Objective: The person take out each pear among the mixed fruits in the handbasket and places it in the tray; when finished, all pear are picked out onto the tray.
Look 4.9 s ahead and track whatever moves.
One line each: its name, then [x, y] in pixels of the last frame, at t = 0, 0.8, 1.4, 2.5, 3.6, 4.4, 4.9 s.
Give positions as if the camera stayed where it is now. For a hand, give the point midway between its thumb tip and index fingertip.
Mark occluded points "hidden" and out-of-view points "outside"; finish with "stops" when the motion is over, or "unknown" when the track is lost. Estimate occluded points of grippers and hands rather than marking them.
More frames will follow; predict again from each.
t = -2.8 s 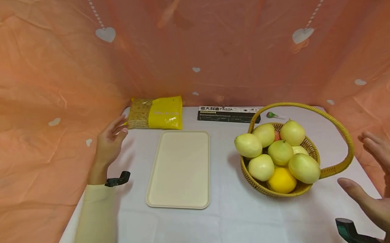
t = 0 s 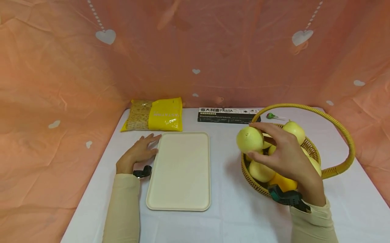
pale yellow-green pear: [250, 140] [201, 125] [172, 129] [169, 141] stops
right hand: [246, 140] [199, 125] [170, 127] [166, 139] [227, 171] [266, 171] [253, 163]

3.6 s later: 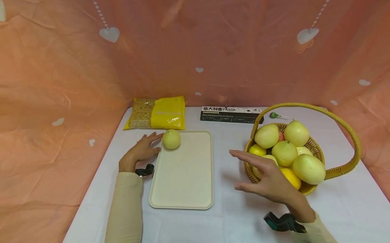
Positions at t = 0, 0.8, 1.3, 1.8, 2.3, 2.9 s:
pale yellow-green pear: [266, 167] [266, 167] [263, 168] [263, 168] [266, 156] [240, 138]
right hand: [230, 170] [269, 171] [256, 162] [258, 164] [263, 156] [240, 138]

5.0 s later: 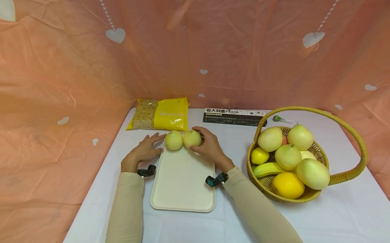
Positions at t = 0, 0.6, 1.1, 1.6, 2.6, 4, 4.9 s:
pale yellow-green pear: [313, 173] [313, 173] [313, 173] [313, 173] [307, 174] [238, 145] [187, 146]
right hand: [189, 138] [193, 143] [241, 160] [298, 168] [299, 172] [232, 145] [182, 145]

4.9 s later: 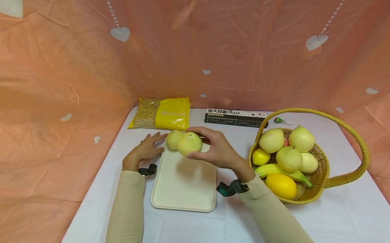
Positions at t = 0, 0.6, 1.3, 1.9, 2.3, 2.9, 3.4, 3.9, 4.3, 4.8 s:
pale yellow-green pear: [190, 145] [173, 154] [171, 156] stops
right hand: [184, 144] [168, 153] [166, 156] [198, 158] [255, 157] [292, 155] [287, 153] [286, 158] [290, 156] [287, 151]

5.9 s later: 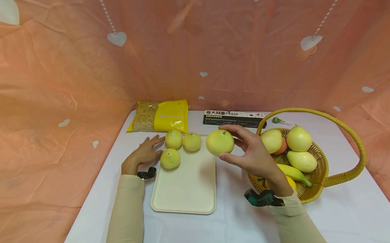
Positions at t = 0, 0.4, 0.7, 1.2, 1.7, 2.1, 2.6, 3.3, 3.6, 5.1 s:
pale yellow-green pear: [220, 143] [205, 147] [198, 152] [191, 159] stops
right hand: [218, 143] [203, 146] [195, 151] [188, 157] [185, 158] [193, 160] [245, 161] [291, 151] [286, 144] [270, 141]

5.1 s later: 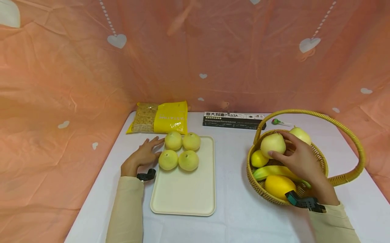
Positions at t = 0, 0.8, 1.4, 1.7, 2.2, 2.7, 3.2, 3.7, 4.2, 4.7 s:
pale yellow-green pear: [273, 146] [285, 156] [255, 158] [230, 161] [189, 170] [172, 181] [166, 183] [164, 180] stops
right hand: [270, 142] [282, 155] [252, 158] [226, 162] [186, 171] [167, 181] [160, 183] [162, 181] [206, 173] [277, 158]

